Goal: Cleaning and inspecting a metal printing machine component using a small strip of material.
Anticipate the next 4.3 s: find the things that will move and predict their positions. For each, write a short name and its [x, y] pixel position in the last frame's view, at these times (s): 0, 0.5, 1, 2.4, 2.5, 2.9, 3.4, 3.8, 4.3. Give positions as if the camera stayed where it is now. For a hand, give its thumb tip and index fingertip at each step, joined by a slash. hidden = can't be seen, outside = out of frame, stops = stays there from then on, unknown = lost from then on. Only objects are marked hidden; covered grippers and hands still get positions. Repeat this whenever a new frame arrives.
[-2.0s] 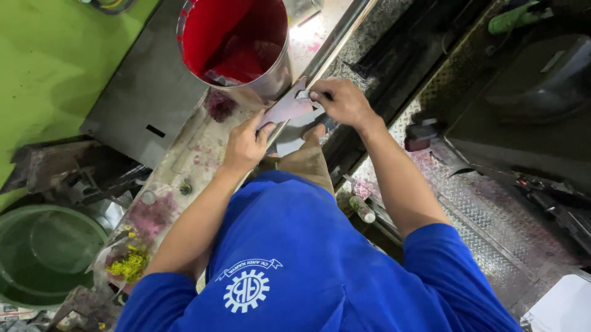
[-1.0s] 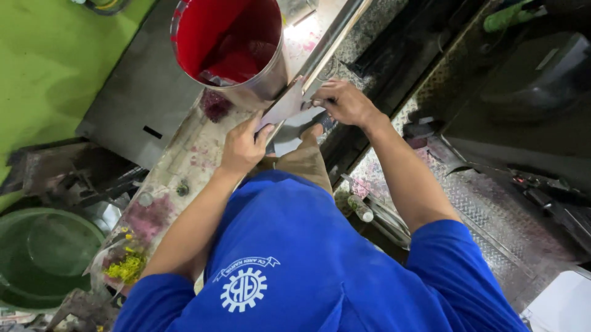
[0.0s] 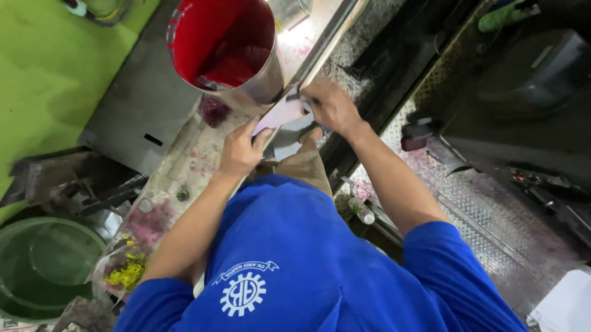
triangular metal machine plate: [283, 112] [284, 110] [289, 127] [278, 120] [279, 118] [279, 121] [271, 125] stops
small thin scraper strip: [295, 97] [309, 111] [329, 117] [295, 99] [297, 97] [291, 108] [293, 106] [279, 119] [285, 113]
left hand: [268, 131]/[261, 117] [268, 130]/[259, 115] [275, 132]/[267, 123] [270, 123]/[263, 114] [271, 122]/[265, 114] [269, 119]/[267, 114] [249, 116]/[252, 122] [240, 112]/[248, 127] [242, 114]/[249, 129]
right hand: [309, 99]/[303, 91] [318, 117]/[308, 109] [315, 126]/[321, 117] [301, 101]/[301, 102] [300, 104]/[302, 106] [296, 114]/[298, 114] [294, 114]/[299, 120] [293, 124]/[292, 121] [287, 123]/[293, 128]

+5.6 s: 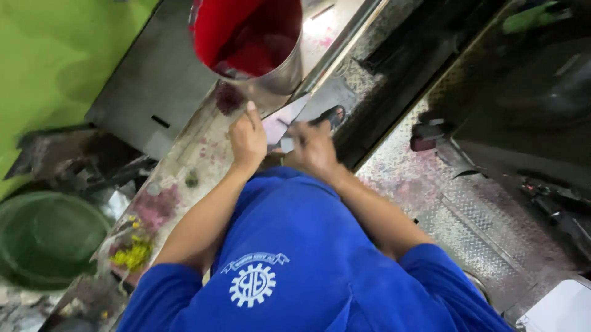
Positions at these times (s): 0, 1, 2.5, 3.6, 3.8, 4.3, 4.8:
small thin scraper strip: [285, 124] [284, 110] [260, 121] [256, 123] [256, 124] [263, 125] [271, 127]
left hand: [252, 105]/[258, 124] [254, 108]/[261, 120] [280, 136]/[262, 116] [279, 137]/[261, 116] [279, 136]/[260, 116] [281, 140]/[263, 107] [277, 140]/[261, 109]
right hand: [294, 127]/[297, 127] [294, 124]/[282, 100] [288, 132]/[262, 116] [283, 131]/[260, 115] [284, 132]/[260, 116] [295, 132]/[265, 110] [296, 134]/[270, 119]

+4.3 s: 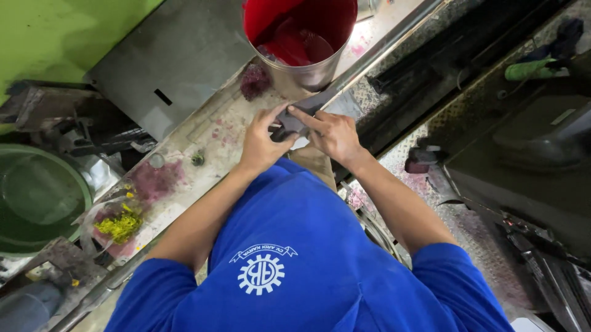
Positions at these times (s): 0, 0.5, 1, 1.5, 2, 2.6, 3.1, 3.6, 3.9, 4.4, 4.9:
triangular metal machine plate: [297, 115] [300, 112] [298, 118] [298, 116] [301, 113] [301, 112] [300, 114] [299, 118] [299, 117] [318, 99] [342, 103]
small thin scraper strip: [283, 121] [290, 123] [298, 108] [294, 115] [290, 121] [298, 118] hidden hidden hidden [369, 107] [349, 122]
left hand: [298, 137]/[287, 102] [294, 137]/[286, 103] [294, 136]/[287, 104] [294, 137]/[287, 105] [284, 109]/[285, 109] [284, 108]/[282, 108] [283, 108]/[281, 109] [281, 113]/[277, 115] [280, 113]/[278, 117] [296, 111]/[297, 106] [318, 116]/[332, 107]
right hand: [312, 132]/[290, 105] [313, 135]/[292, 115] [313, 132]/[294, 110] [312, 134]/[295, 115] [311, 139]/[290, 121] [311, 139]/[295, 123] [318, 128]/[312, 112] [318, 125]/[308, 103] [318, 133]/[311, 108] [370, 116]/[360, 111] [344, 137]/[345, 134]

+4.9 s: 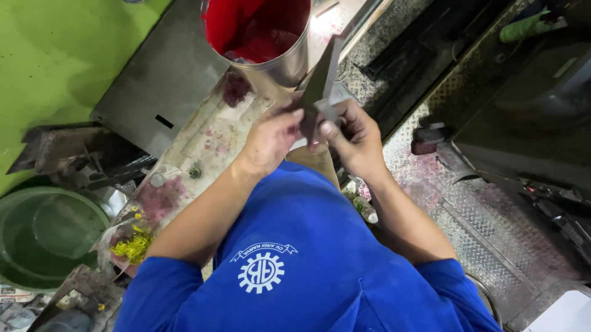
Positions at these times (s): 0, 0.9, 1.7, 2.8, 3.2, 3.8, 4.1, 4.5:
triangular metal machine plate: [317, 92] [313, 103] [306, 98] [303, 110] [305, 117] [292, 117] [292, 110] [287, 107]
small thin scraper strip: [326, 110] [321, 105] [315, 103] [333, 73] [395, 30] [373, 72] [302, 98] [296, 117]
left hand: [296, 109]/[309, 98] [299, 83]/[313, 103] [291, 81]/[299, 117] [290, 92]/[303, 120] [309, 116]/[308, 146] [281, 89]/[323, 78] [278, 74]/[318, 51] [276, 70]/[312, 44]
right hand: [323, 125]/[325, 122] [322, 105]/[323, 104] [320, 124]/[316, 126] [332, 97]/[332, 106] [396, 52]/[386, 60] [375, 79]/[371, 82] [323, 98]/[326, 96] [310, 112]/[310, 106]

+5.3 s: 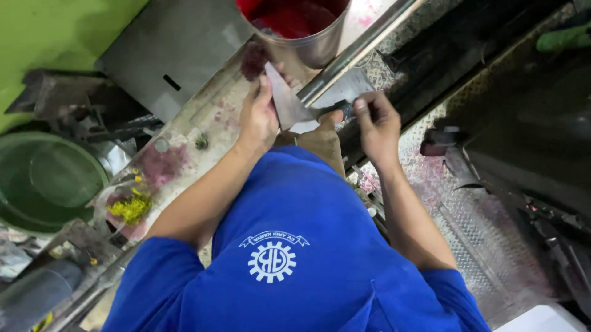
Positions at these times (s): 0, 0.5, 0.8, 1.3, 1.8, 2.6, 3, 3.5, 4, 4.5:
triangular metal machine plate: [285, 100] [300, 96] stops
small thin scraper strip: [350, 107] [328, 89] [326, 91] [317, 100] [317, 104] [320, 109] [320, 111] [321, 113] [317, 116] [315, 114]
left hand: [263, 78]/[277, 65] [276, 84]/[276, 76] [274, 85]/[269, 77] [278, 83]/[273, 76] [279, 82]/[275, 76] [273, 80]/[272, 75] [273, 80]/[273, 75] [273, 80]/[272, 76] [274, 81]/[271, 75] [286, 83]/[271, 72]
right hand: [358, 100]/[356, 104] [332, 98]/[329, 95] [334, 96]/[336, 96] [324, 104]/[322, 106] [326, 110]/[323, 110] [329, 112]/[327, 112] [330, 113]/[327, 110] [336, 117]/[328, 114] [325, 119]/[323, 121] [321, 118]/[320, 118]

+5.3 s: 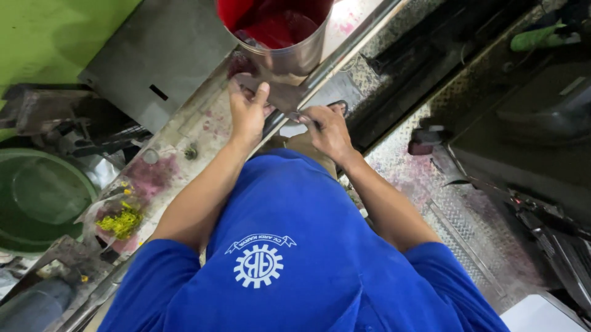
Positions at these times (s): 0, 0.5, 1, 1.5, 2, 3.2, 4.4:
triangular metal machine plate: [279, 95] [278, 94] [277, 95] [275, 94] [275, 94] [274, 97] [283, 113]
small thin scraper strip: [294, 115] [294, 116] [294, 115] [292, 114] [295, 111] [292, 98] [298, 101]
left hand: [265, 85]/[252, 77] [264, 85]/[250, 75] [262, 86]/[249, 77] [260, 86]/[246, 78] [260, 87]/[247, 78] [258, 86]/[257, 81] [264, 82]/[279, 88]
right hand: [306, 119]/[302, 118] [306, 120]/[302, 119] [306, 123]/[300, 118] [305, 119]/[302, 119] [302, 115]/[301, 116] [300, 101]/[302, 104] [303, 106]/[303, 101]

